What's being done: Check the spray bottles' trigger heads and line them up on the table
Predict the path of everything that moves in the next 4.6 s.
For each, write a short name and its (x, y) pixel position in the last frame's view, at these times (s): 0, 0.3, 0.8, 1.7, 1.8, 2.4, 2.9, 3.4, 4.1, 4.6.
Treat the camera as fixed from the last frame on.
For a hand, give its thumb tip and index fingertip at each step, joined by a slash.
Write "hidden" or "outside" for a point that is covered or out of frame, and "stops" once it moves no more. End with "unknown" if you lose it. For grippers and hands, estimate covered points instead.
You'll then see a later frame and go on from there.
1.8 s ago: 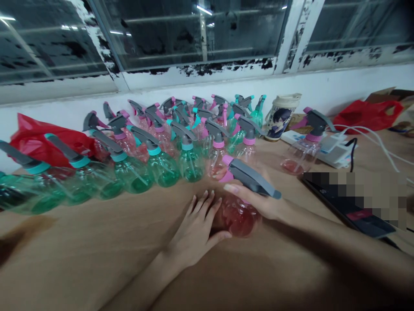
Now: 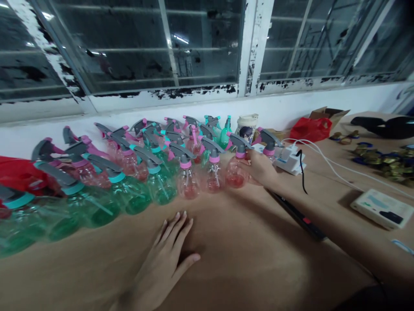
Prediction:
pink spray bottle with grey trigger head: (267, 153) (267, 153) (267, 153) (270, 185) (246, 207) (184, 235) stops
left hand: (198, 256)/(194, 220) (197, 256)/(194, 220) (195, 253)/(190, 219) (193, 246)/(191, 219) (195, 249)/(191, 220) (200, 257)/(182, 218) (173, 248)/(180, 221) (174, 243)/(175, 223) (177, 245)/(178, 223) (177, 246)/(179, 223)
right hand: (235, 161)/(241, 155) (236, 162)/(241, 152) (271, 155)/(278, 154) (267, 168)/(265, 169) (246, 188)/(244, 184) (175, 236)/(180, 216) (175, 219)/(173, 214) (173, 220)/(176, 215) (168, 220)/(170, 212) (169, 219)/(173, 219)

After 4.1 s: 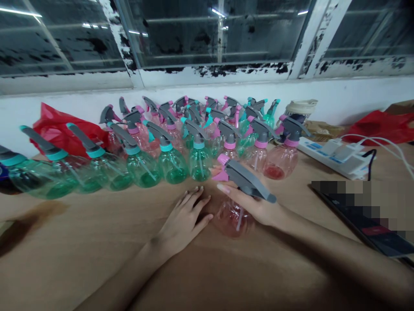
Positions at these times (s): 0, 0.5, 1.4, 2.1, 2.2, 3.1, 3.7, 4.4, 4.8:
right hand: (221, 188)/(222, 182) (222, 187)/(223, 188) (221, 187)/(225, 183) (222, 187)/(230, 189) (223, 187)/(228, 188) (221, 186)/(224, 186) (222, 188)/(226, 186) (222, 186)/(225, 183) (222, 185)/(227, 183)

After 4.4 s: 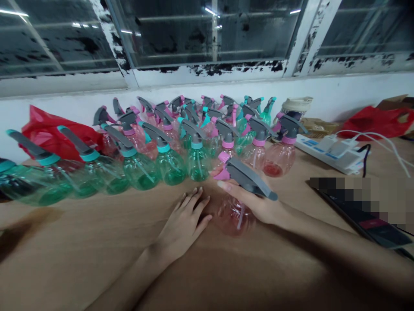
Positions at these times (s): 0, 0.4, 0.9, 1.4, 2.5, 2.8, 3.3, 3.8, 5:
pink spray bottle with grey trigger head: (237, 204) (238, 203) (237, 204) (237, 204) (239, 206) (241, 209) (249, 216) (341, 219) (314, 144)
right hand: (221, 186)/(224, 183) (222, 185)/(227, 183) (221, 186)/(227, 183) (222, 186)/(224, 183) (220, 191)/(219, 176) (224, 199)/(227, 180) (237, 212)/(233, 197) (316, 211)/(306, 206) (310, 139)/(307, 133)

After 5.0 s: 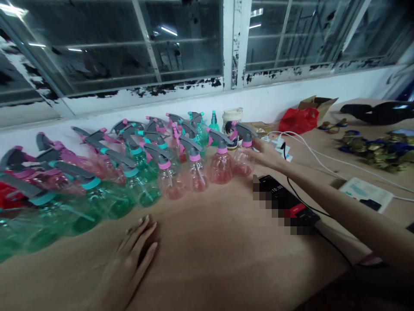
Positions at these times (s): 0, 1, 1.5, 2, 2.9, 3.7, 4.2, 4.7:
green spray bottle with grey trigger head: outside outside outside outside outside (103, 279) (101, 272) (100, 272)
left hand: (151, 247)/(154, 224) outside outside outside outside/(72, 303) (109, 252)/(126, 222) (108, 247)/(112, 243) (111, 248)/(118, 240)
right hand: (242, 150)/(243, 144) (119, 292)/(123, 260) (111, 308)/(115, 270) (114, 305)/(112, 271) outside/(92, 277) (153, 268)/(153, 229) (167, 249)/(166, 220) (169, 248)/(167, 220)

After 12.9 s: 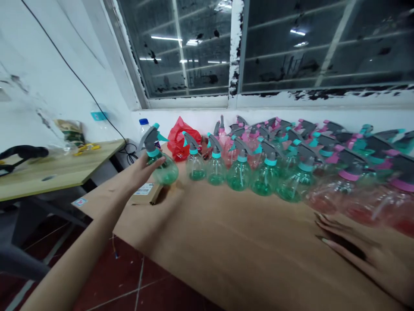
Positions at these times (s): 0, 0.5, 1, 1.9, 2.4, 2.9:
green spray bottle with grey trigger head: (160, 162) (176, 159) stops
green spray bottle with grey trigger head: (195, 161) (195, 161) (195, 161) (194, 161) (219, 182) (265, 221)
left hand: (165, 158)/(163, 154) (180, 158)/(182, 156) (168, 158)/(161, 150) (200, 160)/(193, 156) unknown

